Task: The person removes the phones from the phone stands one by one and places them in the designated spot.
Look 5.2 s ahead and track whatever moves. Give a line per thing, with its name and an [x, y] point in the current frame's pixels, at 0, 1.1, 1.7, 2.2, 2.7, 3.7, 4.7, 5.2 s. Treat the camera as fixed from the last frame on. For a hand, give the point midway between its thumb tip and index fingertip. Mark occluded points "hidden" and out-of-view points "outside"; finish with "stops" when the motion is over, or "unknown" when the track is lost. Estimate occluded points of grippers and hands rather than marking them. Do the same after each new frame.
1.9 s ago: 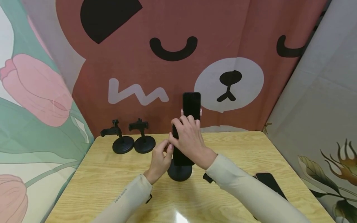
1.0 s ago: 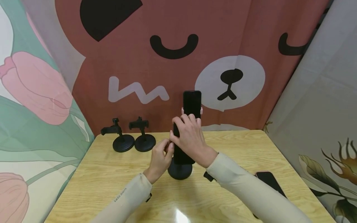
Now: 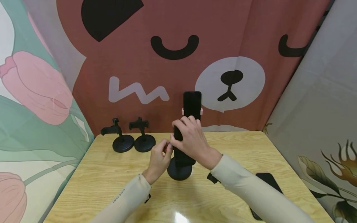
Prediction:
black smartphone: [184, 146] [183, 147] [180, 148] [180, 148] [177, 150] [187, 151] [201, 155] [208, 156]
right hand: [174, 130] [172, 133] [170, 134] [168, 136] [164, 137] [174, 140] [190, 141] [196, 142]

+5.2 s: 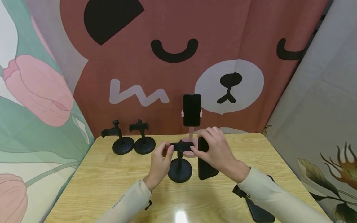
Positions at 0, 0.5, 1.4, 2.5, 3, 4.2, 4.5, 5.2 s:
black smartphone: [208, 157] [213, 159] [216, 164] [219, 165] [222, 167] [227, 170] [228, 171] [230, 176]
black phone stand: [180, 162] [180, 162] [180, 163] [180, 159] [175, 152] [168, 142] [166, 140] [164, 138]
left hand: [175, 148] [175, 144] [176, 144] [171, 138] [165, 133] [159, 119] [157, 117] [156, 116]
right hand: [195, 144] [202, 146] [205, 151] [208, 152] [211, 153] [216, 157] [217, 158] [219, 163]

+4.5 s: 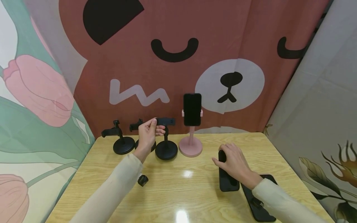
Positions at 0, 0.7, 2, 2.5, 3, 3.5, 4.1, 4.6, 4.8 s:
black smartphone: [229, 170] [231, 175] [233, 183] [234, 186] [235, 189] [237, 194] [238, 197] stops
right hand: [218, 157] [220, 162] [220, 169] [221, 171] [221, 175] [222, 179] [222, 183] stops

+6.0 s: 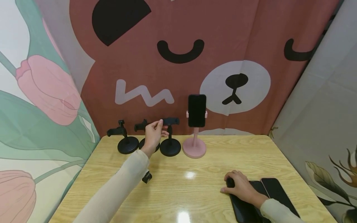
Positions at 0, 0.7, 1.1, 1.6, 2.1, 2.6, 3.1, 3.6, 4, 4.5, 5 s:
left hand: [165, 120] [165, 127] [171, 133] [181, 136] [186, 131] [191, 126] [192, 122] [189, 116] [189, 114] stops
right hand: [224, 186] [224, 183] [224, 176] [219, 164] [216, 152] [211, 137] [208, 125] [210, 115] [209, 113] [212, 112] [214, 111]

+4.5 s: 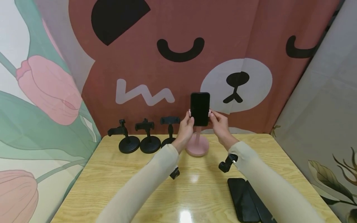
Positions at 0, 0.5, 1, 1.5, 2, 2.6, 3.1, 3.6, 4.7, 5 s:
pink phone stand: [199, 133] [200, 136] [194, 145] [186, 161] [182, 171] [180, 175] stops
black smartphone: [200, 109] [201, 108] [196, 113] [188, 127] [182, 143] [179, 149] stops
left hand: [192, 113] [190, 112] [186, 116] [177, 132] [172, 148] [170, 153] stops
right hand: [213, 111] [215, 110] [210, 117] [202, 130] [197, 145] [194, 151] [193, 151] [192, 148] [172, 130] [162, 131]

